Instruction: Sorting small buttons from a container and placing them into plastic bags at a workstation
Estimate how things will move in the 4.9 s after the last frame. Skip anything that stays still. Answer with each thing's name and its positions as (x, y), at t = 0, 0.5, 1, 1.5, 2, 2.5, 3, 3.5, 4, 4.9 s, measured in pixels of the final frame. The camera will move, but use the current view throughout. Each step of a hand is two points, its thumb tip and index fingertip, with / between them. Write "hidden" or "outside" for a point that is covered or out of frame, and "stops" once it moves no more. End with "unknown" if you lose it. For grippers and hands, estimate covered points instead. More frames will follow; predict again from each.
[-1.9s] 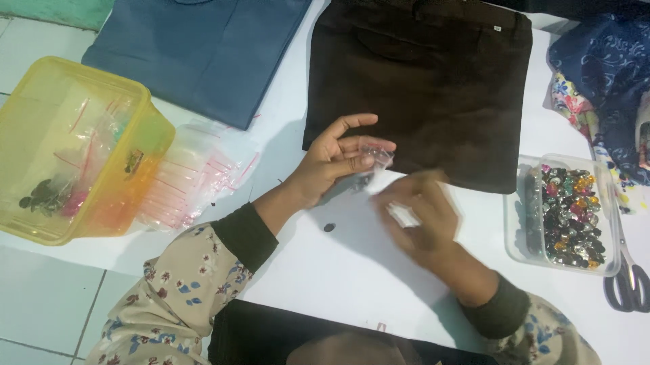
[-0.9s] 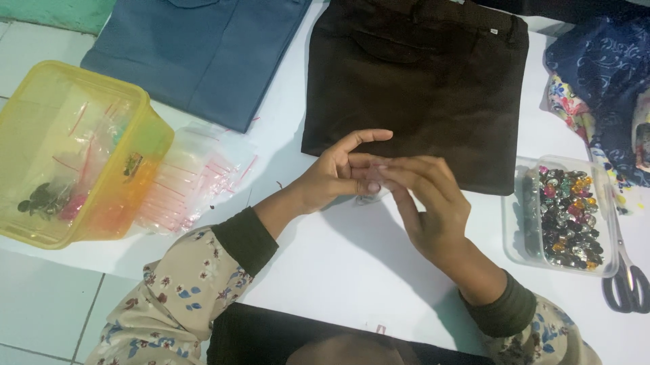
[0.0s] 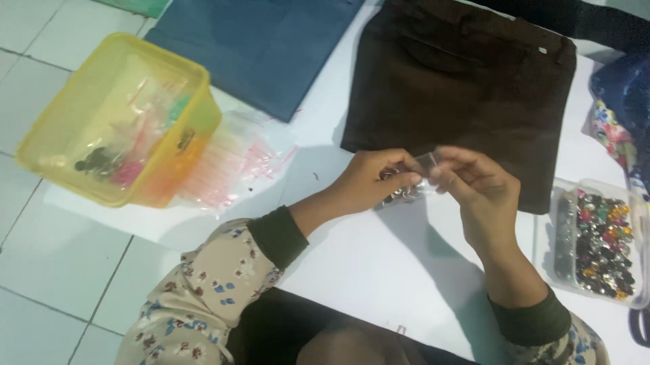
small clear zip bag filled with dark buttons: (410, 182) (296, 158) (60, 90) (97, 116) (123, 116) (114, 132) (112, 150) (110, 177) hidden hidden
left hand: (422, 181)/(423, 173) (296, 156)/(299, 150) (80, 106)/(27, 69) (90, 122)/(88, 126) (103, 147)/(114, 155) (97, 155)/(114, 160) (134, 144)/(132, 134) (418, 204)/(441, 206) (578, 223)/(592, 235) (571, 235)/(567, 236)
right hand: (432, 171)/(442, 150) (314, 161)/(323, 132) (95, 91)/(111, 85) (114, 120)/(109, 109) (148, 124)/(139, 89) (120, 154)/(136, 145) (181, 99)/(163, 103) (505, 197)/(502, 178) (647, 234)/outside (623, 265)/(601, 244)

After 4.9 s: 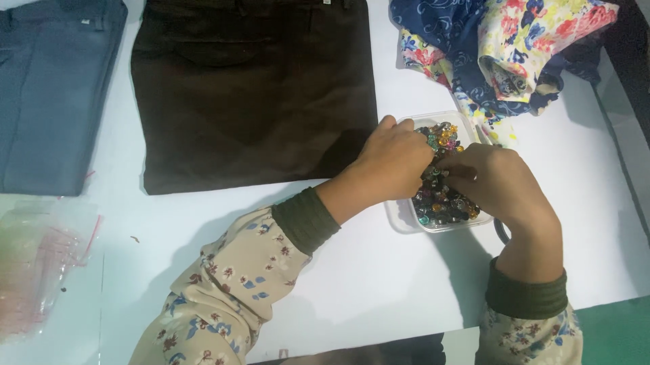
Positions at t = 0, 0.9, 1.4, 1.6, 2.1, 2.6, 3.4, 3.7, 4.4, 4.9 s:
dark metallic button: hidden hidden hidden (283, 190) (247, 193) (246, 195) stops
dark metallic button: hidden hidden (340, 176) (296, 194) (256, 191) (258, 193) stops
left hand: (410, 173)/(409, 175) (417, 154)/(436, 151) (324, 179)/(330, 173) (276, 196)/(280, 192) (237, 203)/(238, 197) (259, 202)/(258, 194) (417, 166)/(423, 170) (418, 166)/(424, 169) (417, 159)/(425, 170) (367, 169)/(360, 171)
right hand: (459, 181)/(436, 169) (453, 163)/(446, 154) (351, 185)/(343, 176) (302, 202)/(298, 193) (260, 193)/(255, 189) (280, 188)/(275, 181) (458, 170)/(448, 156) (459, 159)/(449, 153) (446, 156)/(446, 146) (409, 141)/(415, 141)

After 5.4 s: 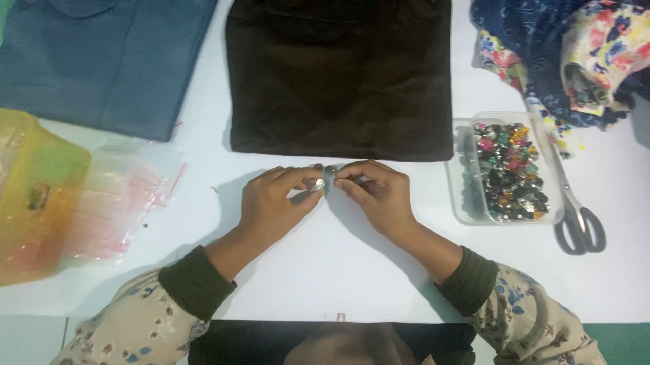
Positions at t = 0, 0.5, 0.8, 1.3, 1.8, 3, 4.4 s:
left hand: (317, 191)/(319, 175) (311, 187)/(311, 172) (313, 184)/(314, 173) (398, 193)/(406, 177) (475, 175)/(484, 187) (479, 144)/(489, 153) (484, 133)/(485, 142)
right hand: (337, 181)/(338, 176) (329, 172)/(325, 170) (331, 176)/(327, 166) (405, 154)/(401, 140) (520, 171)/(512, 163) (522, 169)/(512, 158) (480, 164)/(475, 151)

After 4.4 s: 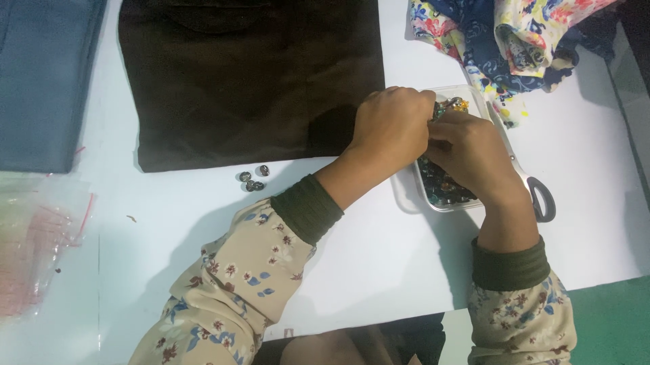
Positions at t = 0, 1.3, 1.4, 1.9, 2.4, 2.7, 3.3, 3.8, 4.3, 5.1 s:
dark metallic button: hidden hidden hidden hidden hidden hidden hidden hidden (427, 127) (246, 205)
left hand: (415, 114)/(417, 124) (244, 201)/(245, 195) (243, 199)/(245, 195) (239, 194)/(231, 190) (363, 197)/(369, 185) (424, 153)/(433, 147) (419, 129)/(427, 135) (424, 134)/(439, 141) (419, 135)/(415, 137) (243, 213)/(239, 212)
right hand: (419, 146)/(412, 133) (256, 199)/(253, 197) (254, 201)/(251, 200) (258, 200)/(254, 200) (385, 140)/(387, 125) (479, 115)/(481, 111) (479, 146)/(470, 134) (484, 146)/(474, 145) (470, 116)/(462, 116) (262, 208)/(258, 203)

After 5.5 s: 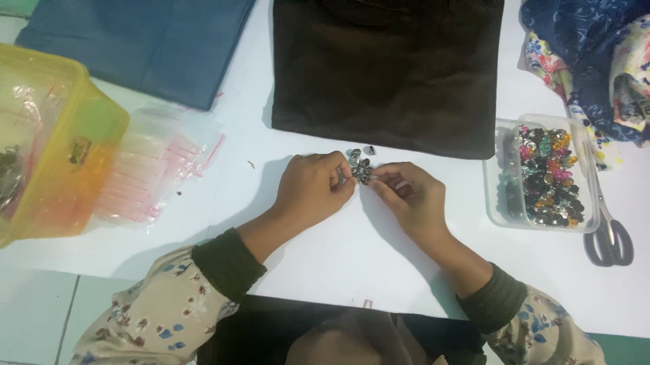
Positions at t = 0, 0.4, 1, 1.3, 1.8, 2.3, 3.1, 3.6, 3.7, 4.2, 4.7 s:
small clear zip bag with red seal: hidden hidden (137, 184) (145, 175) (148, 184) (209, 179) (351, 138) (347, 156) (346, 155) (338, 158) (336, 141)
left hand: (350, 182)/(347, 180) (314, 178)/(309, 168) (105, 186)/(108, 175) (132, 175)/(122, 158) (134, 178)/(121, 169) (195, 176)/(205, 169) (363, 143)/(338, 139) (360, 170)/(355, 143) (353, 162)/(355, 128) (350, 177)/(346, 121) (346, 162)/(332, 101)
right hand: (373, 181)/(376, 174) (317, 203)/(317, 200) (145, 184)/(119, 165) (166, 169)/(128, 142) (158, 163)/(132, 155) (223, 170)/(219, 133) (366, 138)/(366, 131) (355, 160)/(358, 157) (353, 161)/(359, 157) (355, 162)/(351, 163) (376, 140)/(370, 132)

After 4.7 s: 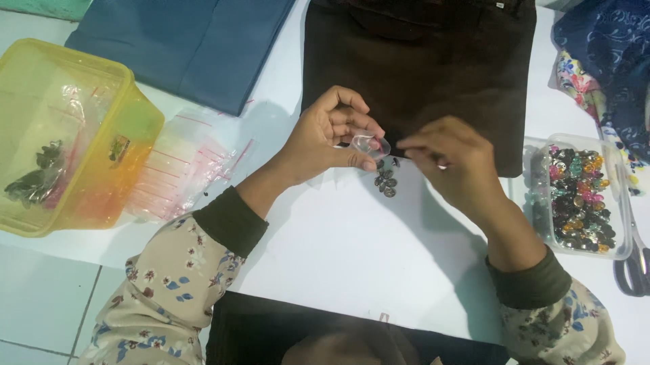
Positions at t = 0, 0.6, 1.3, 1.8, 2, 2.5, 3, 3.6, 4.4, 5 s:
small clear zip bag with red seal: (367, 150) (372, 152) (366, 137) (362, 132) (368, 140) (378, 148) (372, 143) (380, 159) (373, 143) (375, 148)
dark metallic button: (390, 192) (390, 192) (390, 192) (390, 192) (388, 181) (404, 151) hidden hidden hidden hidden
left hand: (376, 172)/(365, 110) (380, 175)/(372, 114) (379, 155)/(362, 99) (378, 149)/(358, 96) (384, 161)/(367, 101) (390, 173)/(379, 114) (385, 164)/(372, 108) (396, 184)/(389, 124) (387, 164)/(375, 107) (389, 170)/(378, 111)
right hand: (406, 151)/(401, 142) (406, 163)/(402, 154) (396, 178)/(393, 170) (395, 200)/(392, 195) (391, 182)/(390, 173) (410, 149)/(415, 139) (403, 191)/(399, 185) (402, 161)/(409, 144) (398, 186)/(394, 174) (402, 189)/(401, 171)

